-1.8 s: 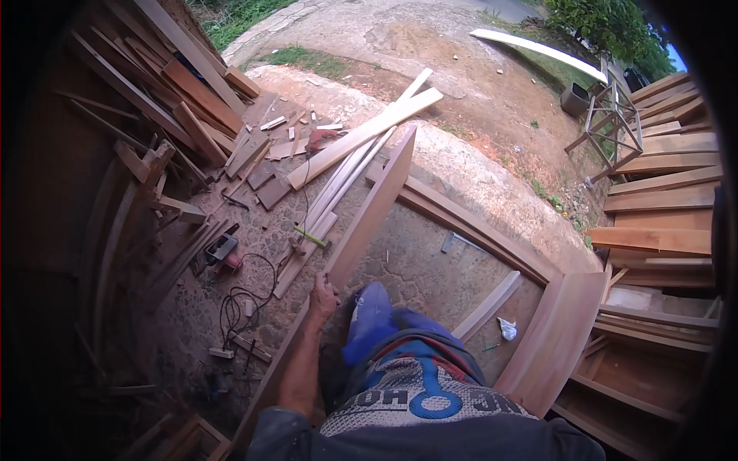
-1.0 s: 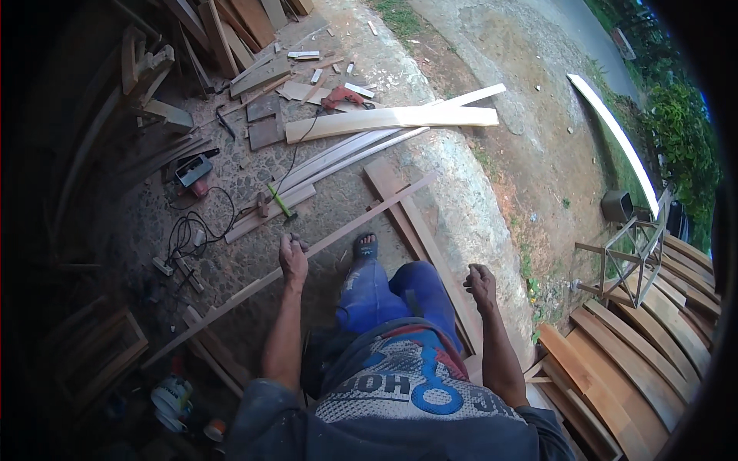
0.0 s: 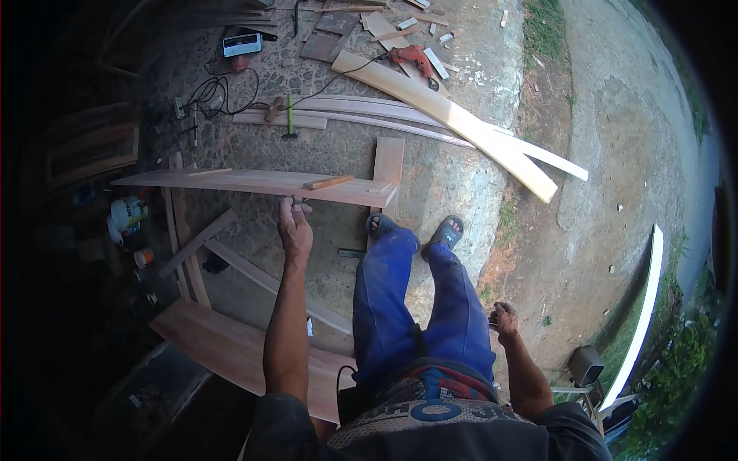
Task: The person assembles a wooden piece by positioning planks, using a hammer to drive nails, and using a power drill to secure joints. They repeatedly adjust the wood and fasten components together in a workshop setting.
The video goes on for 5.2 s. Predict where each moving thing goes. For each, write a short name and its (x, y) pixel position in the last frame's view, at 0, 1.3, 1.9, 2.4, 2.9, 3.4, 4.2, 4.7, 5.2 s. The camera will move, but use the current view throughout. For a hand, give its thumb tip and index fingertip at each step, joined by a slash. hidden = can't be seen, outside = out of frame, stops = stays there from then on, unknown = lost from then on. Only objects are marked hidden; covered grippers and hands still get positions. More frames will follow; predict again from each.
wide wooden panel with battens: (271, 184) (325, 179) (290, 178) (283, 197) (284, 204) (294, 203) (320, 179) (332, 192) (330, 191)
green-handled hammer: (289, 119) (289, 119) (289, 119) (289, 119) (289, 119) (309, 127) (360, 133) (427, 179) (418, 179)
metal nail: hidden (298, 175) (303, 175) (318, 176) (321, 174) (317, 180) (294, 168) (294, 162) (295, 157)
left hand: (297, 203)/(301, 200) (300, 177)/(300, 173) (303, 175)/(304, 174) (312, 182)/(311, 176) (318, 181)/(314, 175) (314, 186)/(312, 178) (298, 171)/(297, 167) (306, 161)/(308, 160) (307, 163)/(310, 163)
right hand: (496, 302)/(494, 303) (361, 147)/(362, 146) (332, 130)/(329, 129) (306, 127)/(291, 124) (300, 121)/(287, 122) (311, 131)/(312, 131) (368, 136)/(365, 132) (433, 184)/(428, 181) (422, 184)/(418, 183)

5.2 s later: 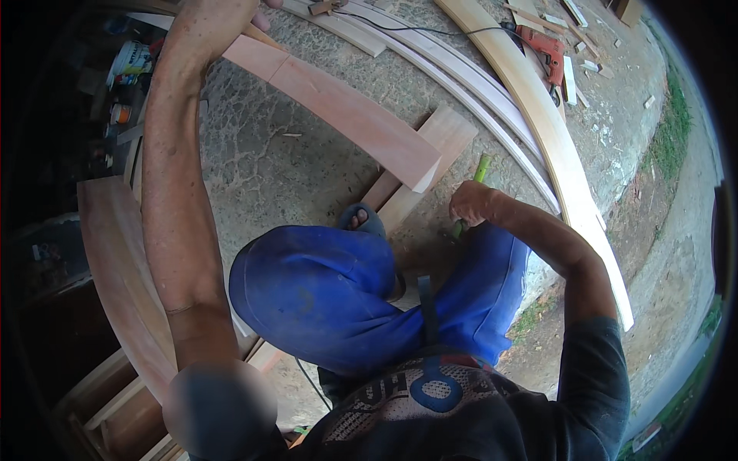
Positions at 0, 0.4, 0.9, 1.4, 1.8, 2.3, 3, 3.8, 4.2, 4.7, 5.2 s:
wide wooden panel with battens: (294, 83) (289, 107) (282, 104) (291, 101) (292, 104) (295, 81) stops
green-handled hammer: (470, 198) (463, 191) (463, 193) (466, 196) (467, 200) (516, 154) (529, 154) (496, 155) (510, 162) (500, 164) (497, 161)
metal nail: outside outside outside outside outside (567, 24) (514, 135) (474, 132) (435, 167) (430, 169) (428, 173)
left hand: outside outside outside outside outside outside (501, 131)/(494, 134) (461, 141)/(456, 147) (425, 170)/(418, 177) (424, 173)/(415, 181) (419, 180)/(412, 184)
right hand: (461, 210)/(457, 205) (450, 216)/(453, 210) (447, 209)/(448, 204) (446, 210)/(446, 206) (449, 212)/(448, 205) (491, 157)/(488, 157) (494, 141)/(491, 144) (471, 149)/(471, 153) (488, 167)/(485, 163) (480, 184)/(480, 171) (481, 181)/(479, 162)

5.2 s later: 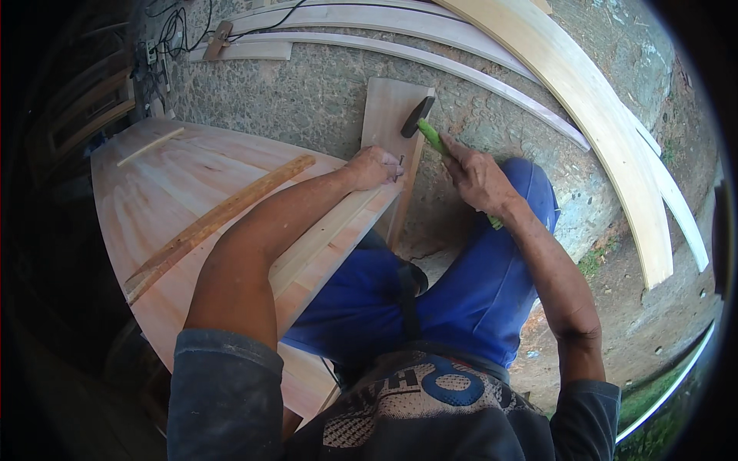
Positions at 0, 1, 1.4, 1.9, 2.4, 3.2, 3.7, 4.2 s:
wide wooden panel with battens: (208, 202) (208, 202) (214, 211) (214, 208) (208, 214) stops
green-handled hammer: (445, 152) (434, 157) (423, 234) (408, 234) (443, 208) (437, 179) (452, 141) (441, 155)
left hand: (401, 171)/(397, 176) outside (243, 424)/(205, 346) (252, 418)/(213, 348) (251, 424)/(219, 353) (243, 413)/(224, 353) stops
right hand: (453, 163)/(445, 135) (434, 162)/(432, 152) (419, 226)/(415, 232) (404, 225)/(399, 229) (438, 197)/(435, 204) (444, 193)/(446, 166) (455, 175)/(456, 146) (454, 162)/(454, 129)

